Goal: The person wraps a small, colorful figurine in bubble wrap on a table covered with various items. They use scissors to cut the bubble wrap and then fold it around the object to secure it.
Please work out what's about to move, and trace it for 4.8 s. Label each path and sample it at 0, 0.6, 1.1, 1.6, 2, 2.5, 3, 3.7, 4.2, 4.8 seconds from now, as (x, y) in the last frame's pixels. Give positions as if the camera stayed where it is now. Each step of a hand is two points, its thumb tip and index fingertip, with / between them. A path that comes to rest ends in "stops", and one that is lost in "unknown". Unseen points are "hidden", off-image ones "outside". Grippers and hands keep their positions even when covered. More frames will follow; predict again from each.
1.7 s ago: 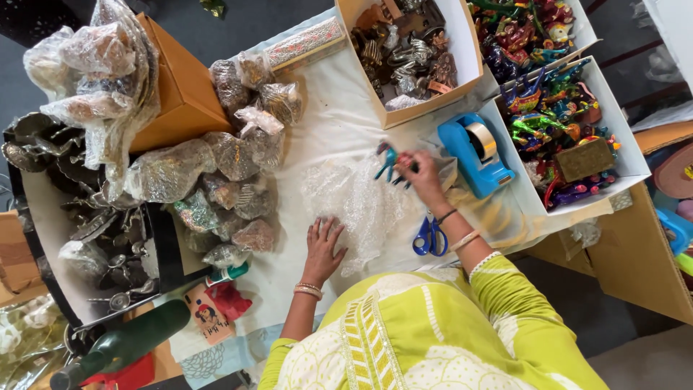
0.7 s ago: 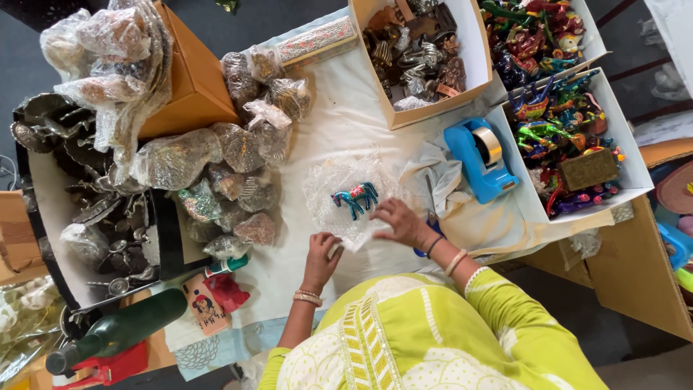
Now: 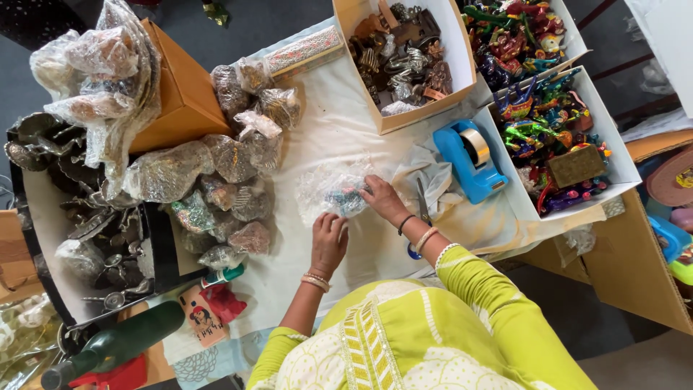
blue-handled scissors: (420, 218) (420, 218) (420, 218) (420, 218) (420, 218) (420, 218) (419, 217) (421, 220) (414, 251) (396, 241)
left hand: (344, 229)/(343, 217) (355, 213)/(348, 186) (358, 217)/(347, 187) (359, 215)/(346, 191) (356, 213)/(346, 188) (350, 208)/(351, 189) (371, 209)/(352, 190) (371, 210)/(351, 183) stops
right hand: (360, 192)/(368, 186) (365, 188)/(362, 179) (356, 174)/(362, 152) (344, 184)/(337, 179) (359, 175)/(356, 160) (407, 188)/(413, 188) (413, 235)/(420, 214) (415, 246)/(429, 219) (413, 270)/(421, 254) (389, 257)/(401, 251)

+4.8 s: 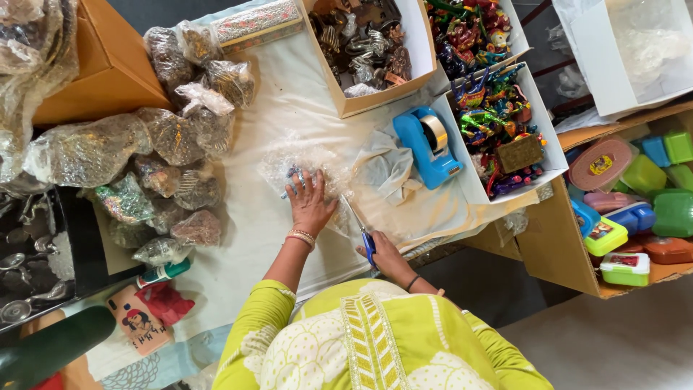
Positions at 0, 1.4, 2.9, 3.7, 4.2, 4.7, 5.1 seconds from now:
blue-handled scissors: (364, 231) (357, 211) (347, 181) (337, 165) (336, 161) (349, 167) (326, 153)
right hand: (357, 248)/(367, 241) (351, 223)/(363, 225) (342, 195)/(354, 190) (336, 180)/(353, 172) (338, 178)/(352, 166) (347, 182)/(362, 179) (327, 168)/(338, 158)

